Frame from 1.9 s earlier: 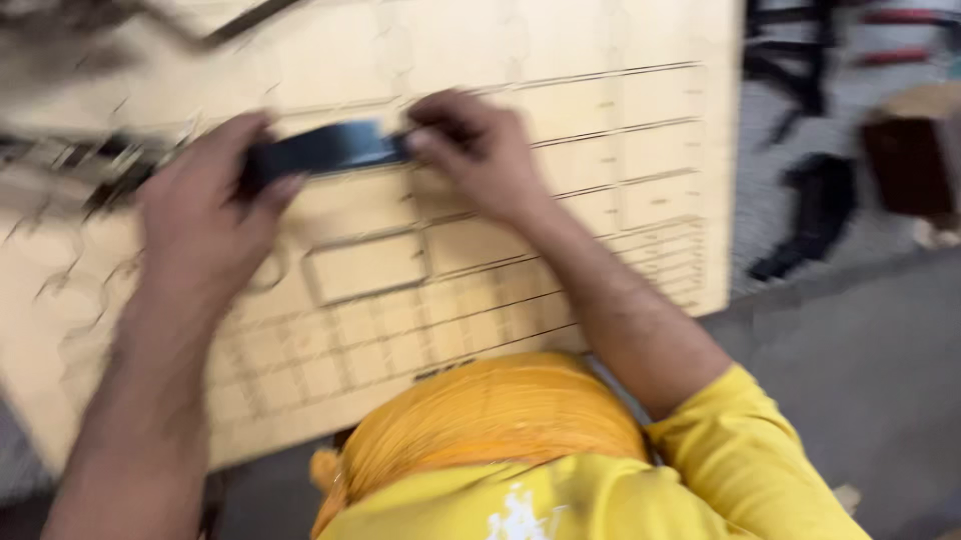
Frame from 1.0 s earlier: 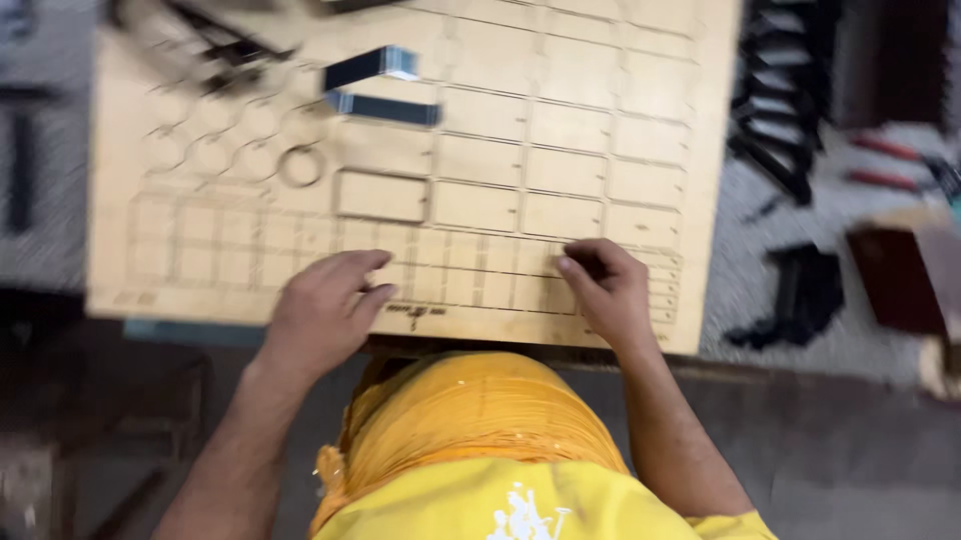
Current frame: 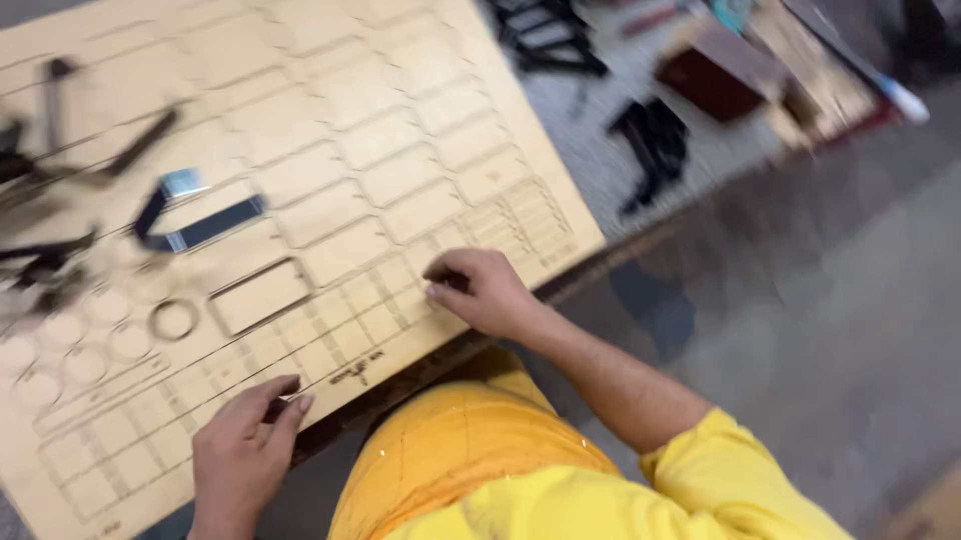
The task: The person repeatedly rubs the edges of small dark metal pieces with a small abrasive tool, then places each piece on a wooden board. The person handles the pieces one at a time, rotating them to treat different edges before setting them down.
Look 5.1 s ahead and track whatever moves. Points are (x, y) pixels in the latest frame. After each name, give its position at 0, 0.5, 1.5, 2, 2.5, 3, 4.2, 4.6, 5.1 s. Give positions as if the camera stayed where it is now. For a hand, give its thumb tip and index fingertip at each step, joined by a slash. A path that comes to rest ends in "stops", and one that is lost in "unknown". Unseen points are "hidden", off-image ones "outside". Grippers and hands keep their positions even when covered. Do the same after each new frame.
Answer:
bent dark steel strip: (188, 214) (188, 214) (188, 214) (188, 214) (188, 214) (188, 214) (346, 229) stops
thin reddish abrasive tool with string: hidden hidden (753, 80) (580, 359) (389, 380) (432, 189) (388, 176) (400, 172) (368, 194)
left hand: (304, 397)/(290, 380) (336, 384)/(323, 363) (451, 353)/(437, 333) (573, 381)/(568, 319) (426, 400)/(414, 383) (235, 336)/(179, 314) (244, 303)/(200, 274) (253, 304)/(216, 287) (250, 306)/(223, 286)
right hand: (431, 292)/(432, 276) (509, 257)/(515, 235) (797, 20)/(794, 18) (634, 359)/(632, 349) (405, 440)/(399, 418) (406, 252)/(412, 241) (353, 223)/(359, 206) (387, 193)/(376, 200) (350, 223)/(348, 220)

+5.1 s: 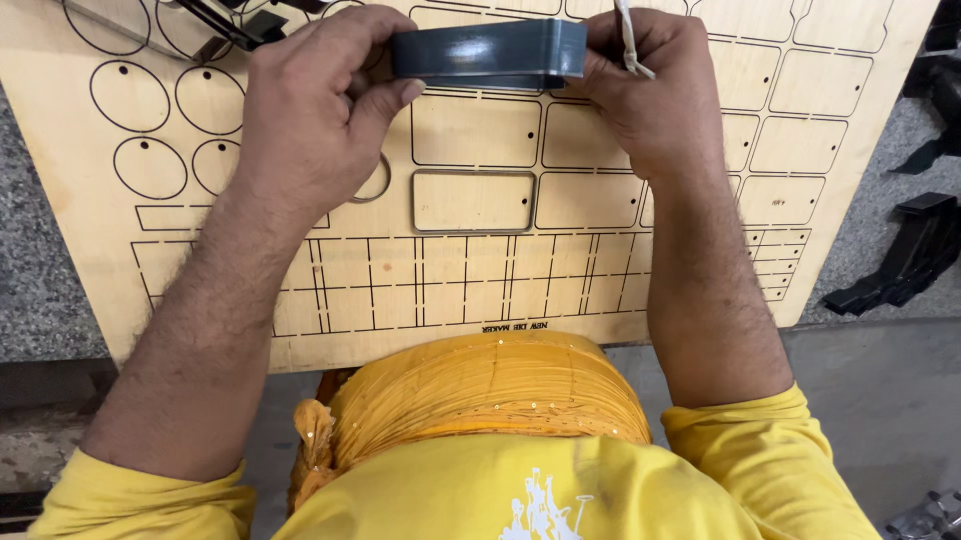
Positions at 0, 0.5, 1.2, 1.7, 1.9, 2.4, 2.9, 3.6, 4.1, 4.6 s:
thin reddish abrasive tool with string: (620, 24) (623, 31) (622, 33) (622, 31) (646, 31) hidden hidden hidden hidden hidden
left hand: (414, 82)/(407, 32) (411, 83)/(401, 36) (435, 85)/(406, 38) (425, 79)/(408, 39) (424, 80)/(407, 42) (428, 82)/(411, 43) (424, 78)/(419, 28) (427, 80)/(408, 45) (425, 83)/(408, 52) (424, 77)/(408, 60)
right hand: (569, 50)/(568, 44) (563, 49)/(563, 49) (566, 45)/(560, 43) (567, 46)/(560, 42) (609, 40)/(597, 22) (573, 4)/(578, 3) (524, 43)/(516, 21) (512, 73)/(523, 42) (523, 51)/(538, 35) unknown

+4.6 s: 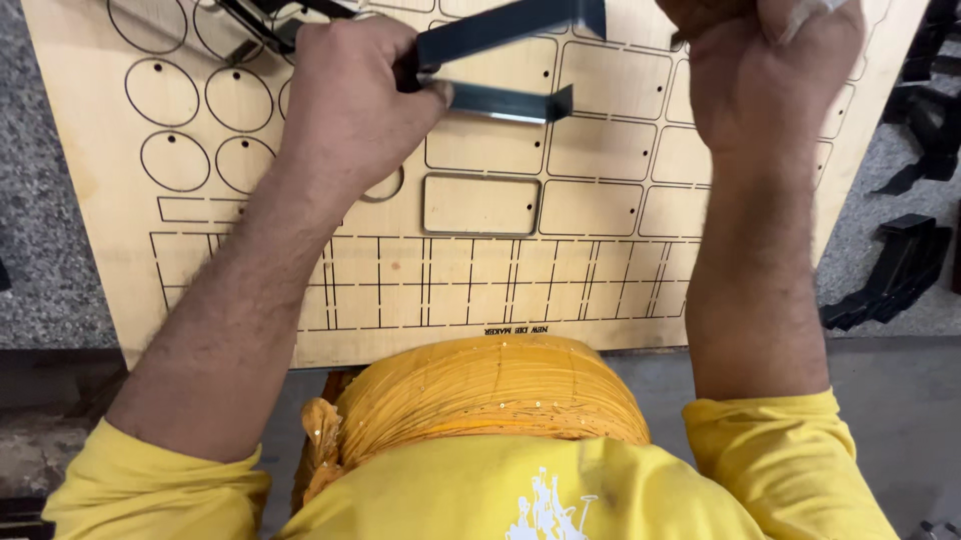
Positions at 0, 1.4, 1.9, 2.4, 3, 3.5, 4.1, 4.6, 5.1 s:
thin reddish abrasive tool with string: hidden (637, 29) (662, 36) (669, 33) (673, 29) (701, 42) (623, 180) (578, 200) (655, 101)
left hand: (440, 87)/(426, 72) (437, 68)/(431, 20) (441, 67)/(441, 12) (448, 70)/(445, 12) (445, 65)/(450, 11) (443, 54)/(454, 12) (438, 58)/(452, 5) (439, 53)/(444, 18) (439, 51)/(446, 20)

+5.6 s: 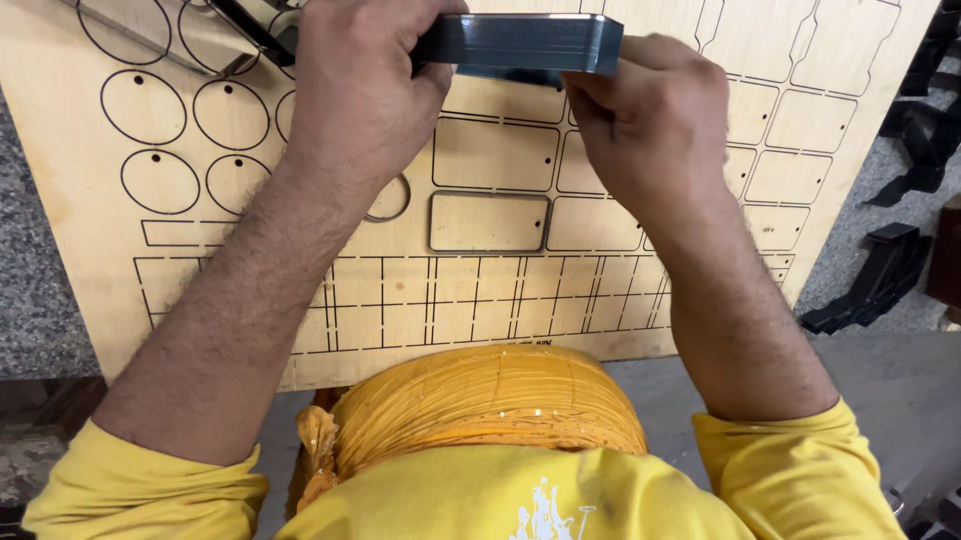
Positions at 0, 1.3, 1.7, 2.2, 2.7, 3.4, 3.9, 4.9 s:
bent dark steel strip: (520, 45) (527, 53) (525, 49) (522, 46) (505, 120) (460, 271) stops
bent dark steel strip: hidden hidden hidden hidden outside outside (480, 9) (501, 89)
thin reddish abrasive tool with string: hidden (659, 107) (657, 104) (627, 131) (675, 208) (662, 208) (713, 196) (620, 70)
left hand: (444, 49)/(452, 16) (454, 55)/(456, 36) (490, 68)/(466, 31) (492, 65)/(449, 39) (459, 134)/(451, 112) (490, 166)/(500, 93) unknown
right hand: (574, 76)/(568, 71) (582, 83)/(546, 58) (578, 80)/(543, 60) (567, 112)/(536, 119) (646, 201)/(646, 185) (642, 205)/(643, 192) (694, 193)/(695, 174) (585, 84)/(584, 85)

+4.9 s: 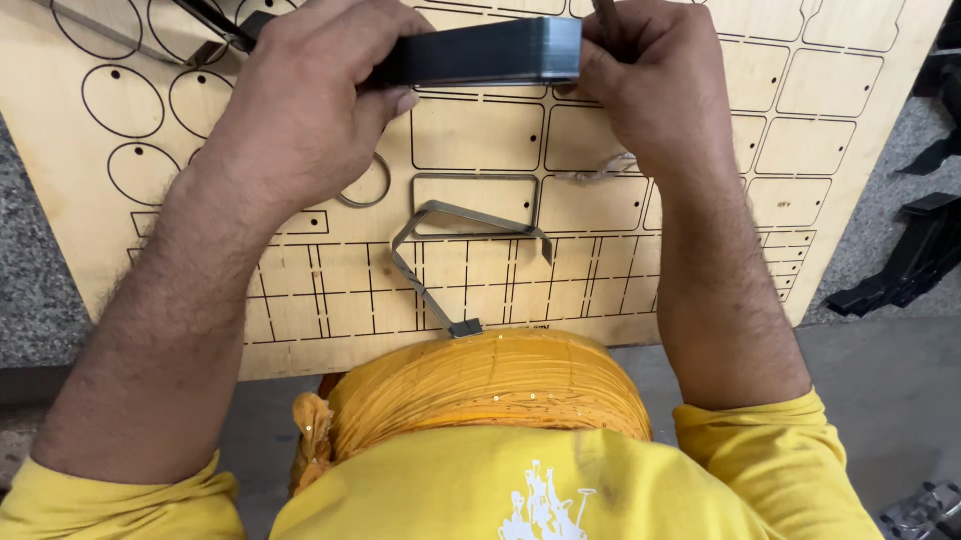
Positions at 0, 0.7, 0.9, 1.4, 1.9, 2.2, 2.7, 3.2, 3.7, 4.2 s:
bent dark steel strip: (478, 54) (484, 55) (486, 56) (497, 63) (492, 64) (491, 65) (497, 59) (499, 59) (501, 62) (493, 59)
thin reddish abrasive tool with string: (608, 27) (609, 36) (609, 35) (611, 38) (610, 35) (617, 44) (659, 63) (665, 55) (665, 51) (673, 6)
left hand: (420, 90)/(422, 40) (410, 86)/(401, 45) (409, 86)/(403, 41) (438, 96)/(413, 57) (424, 84)/(407, 72) (422, 90)/(405, 72) (423, 88)/(407, 65) (423, 86)/(413, 62) (419, 80)/(417, 60) (426, 83)/(405, 62)
right hand: (571, 45)/(570, 46) (573, 59)/(576, 59) (573, 59)/(578, 62) (575, 60)/(578, 64) (571, 55)/(578, 64) (580, 45)/(580, 45) (527, 80)/(542, 67) (527, 76)/(543, 61) (525, 73)/(545, 74) (603, 4)/(612, 3)

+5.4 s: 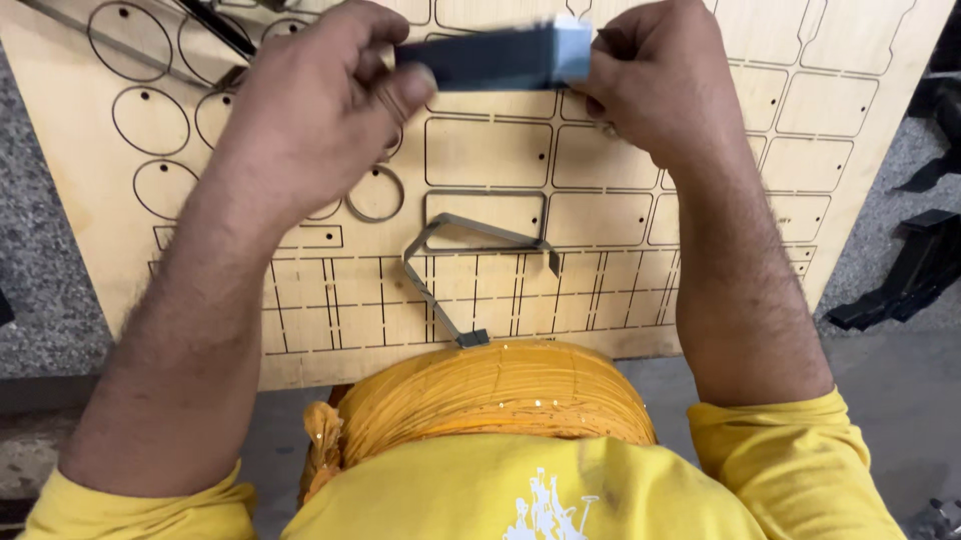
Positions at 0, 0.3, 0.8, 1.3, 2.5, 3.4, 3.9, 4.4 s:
bent dark steel strip: (493, 57) (487, 56) (501, 43) (502, 43) (506, 46) (515, 40) (519, 32) (489, 67)
thin reddish abrasive tool with string: (604, 48) (606, 44) hidden hidden hidden (654, 67) (658, 53) (707, 124)
left hand: (427, 69)/(401, 27) (436, 94)/(420, 12) (424, 73)/(423, 20) (424, 75)/(426, 20) (435, 63)/(434, 37) (427, 49)/(432, 22) (426, 50)/(426, 20) (417, 86)/(418, 64)
right hand: (576, 59)/(584, 75) (574, 57)/(584, 70) (580, 50)/(585, 72) (578, 46)/(593, 74) (575, 45)/(592, 67) (558, 55)/(556, 73) (559, 74)/(521, 69) (677, 123)/(686, 108)

